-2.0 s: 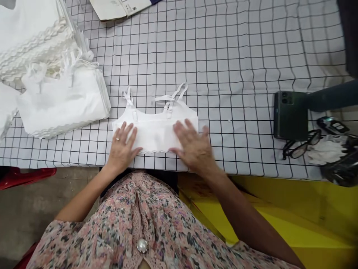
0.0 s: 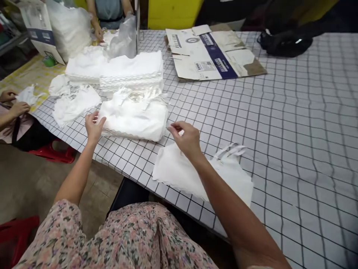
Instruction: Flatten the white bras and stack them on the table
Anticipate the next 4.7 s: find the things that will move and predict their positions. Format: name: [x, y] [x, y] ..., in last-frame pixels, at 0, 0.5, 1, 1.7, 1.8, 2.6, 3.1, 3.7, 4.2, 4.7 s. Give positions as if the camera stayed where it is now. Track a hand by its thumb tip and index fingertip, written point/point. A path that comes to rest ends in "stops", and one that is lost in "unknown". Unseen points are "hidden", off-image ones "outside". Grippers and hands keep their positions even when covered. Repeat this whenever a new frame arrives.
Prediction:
white bra with thin straps: [133, 118] [133, 119] [131, 118] [221, 123] [223, 131] [209, 172] [208, 171] [204, 169] [206, 168] [211, 169]
left hand: [104, 118]/[99, 112] [103, 117]/[103, 118] [103, 110]/[100, 112] unknown
right hand: [169, 128]/[170, 128] [161, 124]/[165, 123] [163, 120]/[164, 124] [272, 126]/[277, 125] [269, 134]/[275, 133] [244, 191]/[247, 190] [224, 197]/[232, 180] [243, 136]/[242, 138] [241, 184]/[249, 194] [218, 184]/[222, 170]

